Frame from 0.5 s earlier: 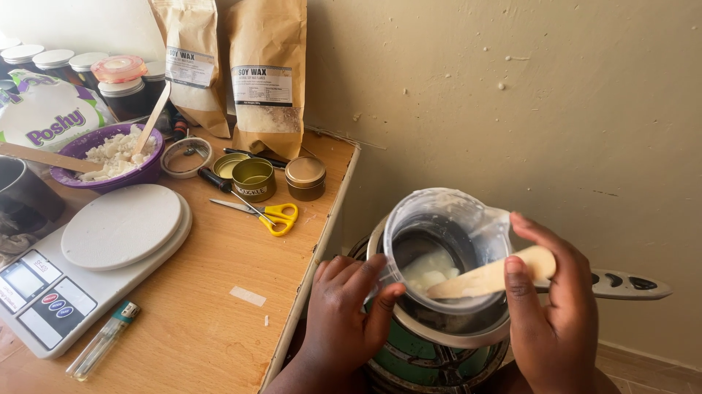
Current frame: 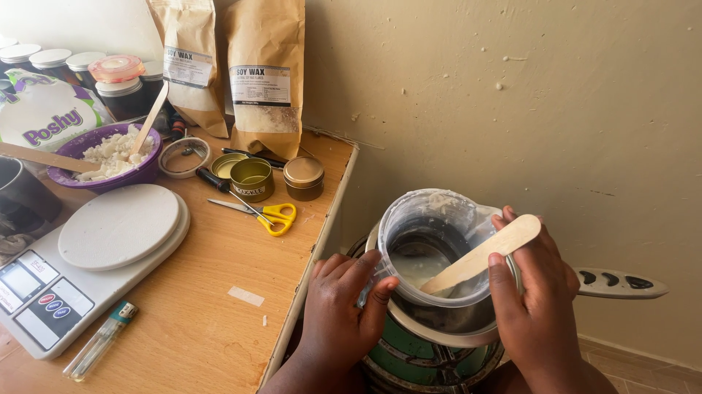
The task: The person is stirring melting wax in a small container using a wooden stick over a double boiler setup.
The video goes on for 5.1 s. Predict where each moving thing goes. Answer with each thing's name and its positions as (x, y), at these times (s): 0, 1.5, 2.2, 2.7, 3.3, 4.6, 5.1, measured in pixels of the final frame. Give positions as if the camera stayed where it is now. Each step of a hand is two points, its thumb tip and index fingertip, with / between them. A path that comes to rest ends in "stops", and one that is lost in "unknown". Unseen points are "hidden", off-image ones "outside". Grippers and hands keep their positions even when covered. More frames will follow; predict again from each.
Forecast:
right hand: (500, 257)/(495, 223) (493, 263)/(482, 249) (494, 264)/(481, 245) (495, 264)/(481, 249) (497, 263)/(485, 264) (495, 263)/(483, 257) (496, 262)/(483, 257)

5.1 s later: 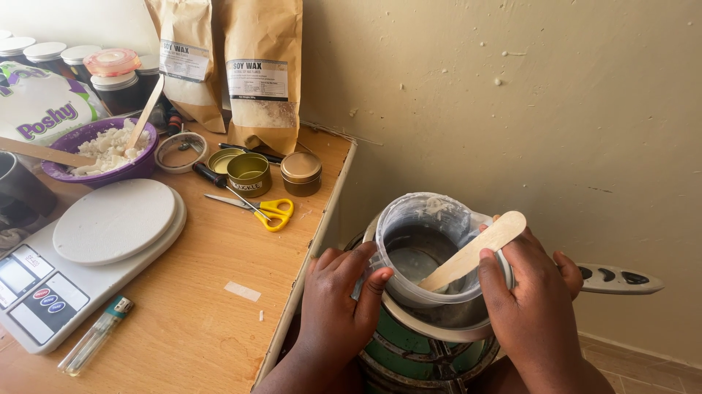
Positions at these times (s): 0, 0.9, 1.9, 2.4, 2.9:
clear plastic measuring jug: (433, 250) (451, 258) stops
wooden stirring stick: (473, 252) (472, 259) (466, 277) (471, 260) (482, 274)
left hand: (388, 271)/(380, 250) (400, 282)/(393, 259) (399, 286)/(394, 262) stops
right hand: (492, 257)/(480, 252) (492, 256)/(495, 240) (486, 272)/(480, 252) (491, 275)/(482, 253) (499, 268)/(489, 253)

